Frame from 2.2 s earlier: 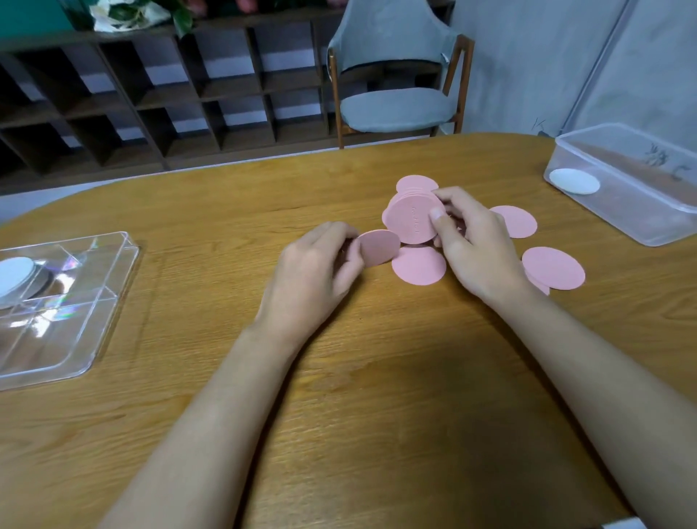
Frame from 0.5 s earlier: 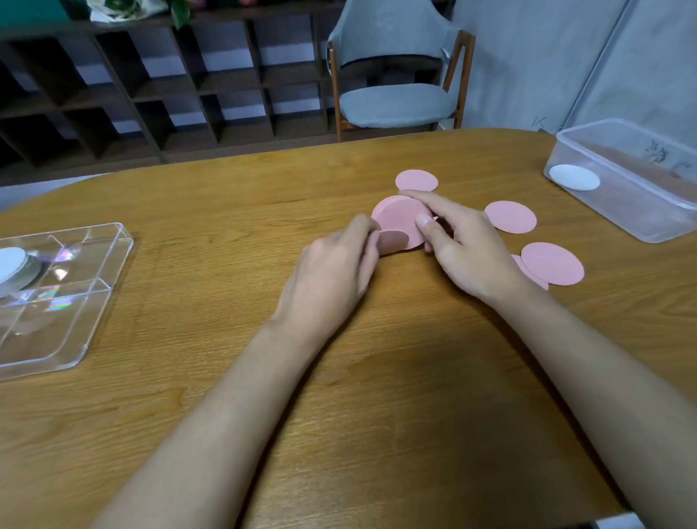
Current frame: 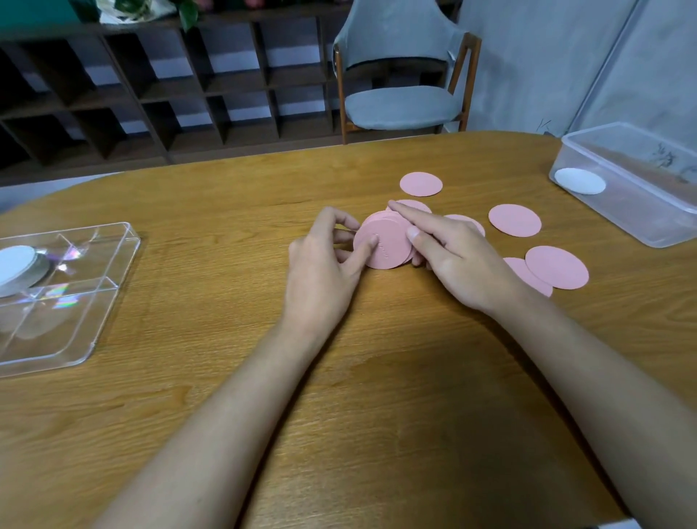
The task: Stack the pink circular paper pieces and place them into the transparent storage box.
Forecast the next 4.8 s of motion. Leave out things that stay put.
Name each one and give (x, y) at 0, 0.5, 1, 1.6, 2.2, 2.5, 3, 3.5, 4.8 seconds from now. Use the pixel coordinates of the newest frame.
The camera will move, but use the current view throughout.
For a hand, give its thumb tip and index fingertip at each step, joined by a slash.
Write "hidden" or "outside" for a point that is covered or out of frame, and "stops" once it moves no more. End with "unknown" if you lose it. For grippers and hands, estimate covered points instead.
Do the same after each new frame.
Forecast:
stack of pink paper circles: (387, 238) (391, 244) (453, 230) (560, 222) (544, 227) (525, 227) (515, 235) (554, 218) (528, 233)
pink paper circle: (528, 277) (528, 277) (528, 277) (549, 282) (543, 246) (526, 242) (527, 240) hidden hidden
pink paper circle: (556, 266) (556, 266) (556, 266) (556, 266) (556, 266) (556, 266) (556, 266) (563, 268) (528, 238)
left hand: (374, 236)/(356, 229) (378, 238)/(366, 226) (409, 262)/(402, 239) (548, 309)/(528, 266) (503, 238)/(505, 236) (488, 238)/(491, 221) (495, 238)/(484, 224) (557, 301)/(554, 260) (507, 244)/(490, 229)
right hand: (414, 230)/(391, 204) (404, 245)/(395, 228) (467, 230)/(457, 220) (578, 223)/(567, 207) (559, 231)/(547, 216) (541, 236)/(529, 206) (531, 236)/(526, 201) (573, 220)/(560, 201) (542, 234)/(531, 200)

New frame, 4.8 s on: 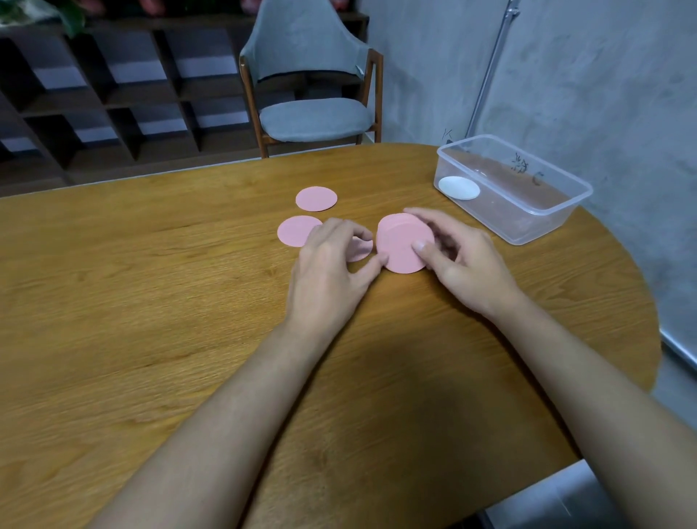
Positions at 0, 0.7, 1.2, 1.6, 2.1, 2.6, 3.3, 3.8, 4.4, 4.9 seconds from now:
stack of pink paper circles: (404, 242) (422, 226) (400, 236) (391, 242) (439, 212) (433, 215) (413, 226) (399, 236) (405, 237) (418, 223)
pink paper circle: (355, 248) (381, 248) (382, 250) (389, 247) hidden hidden hidden hidden hidden hidden
pink paper circle: (391, 227) (391, 227) (394, 227) (397, 228) (400, 229) (392, 249) (395, 243) (399, 242) hidden hidden
pink paper circle: (298, 230) (298, 230) (298, 230) (298, 230) (298, 230) (298, 230) (298, 230) (298, 230) (324, 241) (368, 239)
left hand: (384, 255)/(368, 241) (365, 239)/(365, 241) (367, 251)/(362, 249) (374, 249)/(359, 252) (403, 275)/(396, 225) (404, 270)/(388, 241) (377, 238)/(375, 241) (382, 241)/(379, 224) (333, 246)/(313, 229) (363, 239)/(360, 239)
right hand: (416, 243)/(404, 211) (435, 230)/(425, 201) (416, 240)/(398, 205) (407, 244)/(400, 203) (453, 215)/(450, 195) (449, 219)/(445, 199) (429, 232)/(415, 193) (412, 240)/(403, 203) (417, 241)/(410, 217) (431, 230)/(426, 206)

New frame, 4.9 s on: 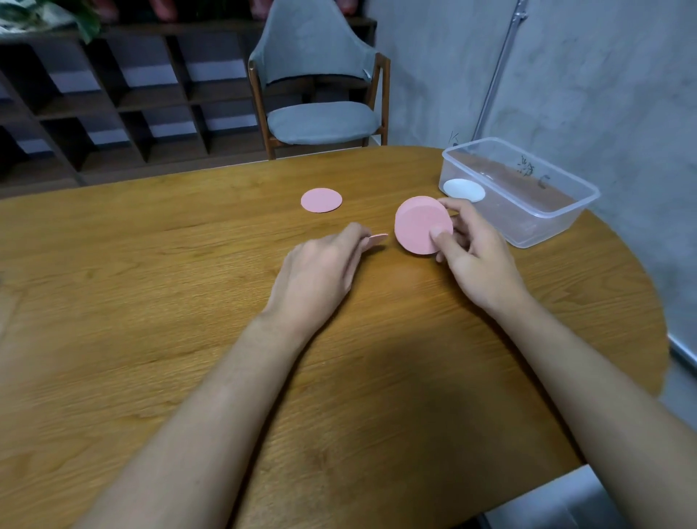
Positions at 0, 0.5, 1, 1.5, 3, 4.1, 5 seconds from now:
stack of pink paper circles: (423, 225) (411, 232) (395, 245) (400, 241) (408, 232) (383, 253) outside
pink paper circle: (372, 240) (389, 250) (394, 250) hidden hidden hidden hidden
pink paper circle: (321, 200) (321, 200) (321, 200) (321, 200) (360, 254) (382, 259) hidden
left hand: (368, 240)/(365, 240) (377, 246)/(366, 241) (379, 245)/(370, 221) (359, 227)/(348, 216) (350, 253)/(361, 244) (364, 262)/(359, 232) outside
right hand: (435, 231)/(431, 208) (425, 238)/(404, 215) (422, 250)/(406, 204) (410, 250)/(404, 230) (422, 240)/(414, 215) (401, 261)/(391, 235) outside

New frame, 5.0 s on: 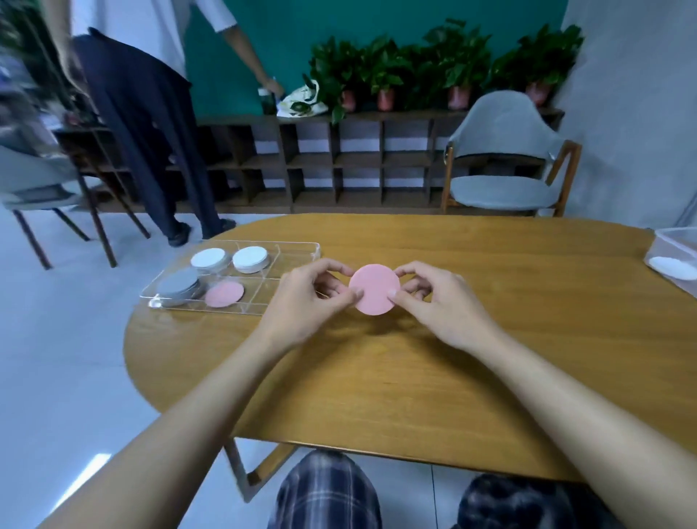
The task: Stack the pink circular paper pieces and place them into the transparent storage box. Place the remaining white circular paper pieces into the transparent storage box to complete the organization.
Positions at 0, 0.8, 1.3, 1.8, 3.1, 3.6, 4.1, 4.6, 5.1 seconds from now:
stack of pink paper circles: (375, 289) (193, 264) (197, 276) hidden hidden hidden hidden hidden (225, 278)
white paper circle: (673, 267) (673, 267) (673, 267) (673, 267) (673, 267) (673, 265) outside (658, 227) (417, 246)
white paper circle: hidden hidden hidden hidden hidden hidden outside (628, 250) (378, 253)
left hand: (360, 293)/(353, 278) (203, 270)/(201, 271) (206, 282)/(201, 292) (243, 274)/(241, 265) (570, 288)/(558, 265) (571, 283)/(560, 262) (570, 283)/(560, 263) (586, 248)/(578, 243) (367, 249)/(364, 256)
right hand: (389, 294)/(391, 280) (231, 271)/(237, 267) (233, 279)/(246, 288) (264, 268)/(263, 253) outside/(692, 228) (678, 269)/(679, 269) outside (645, 233)/(653, 225) (420, 243)/(417, 241)

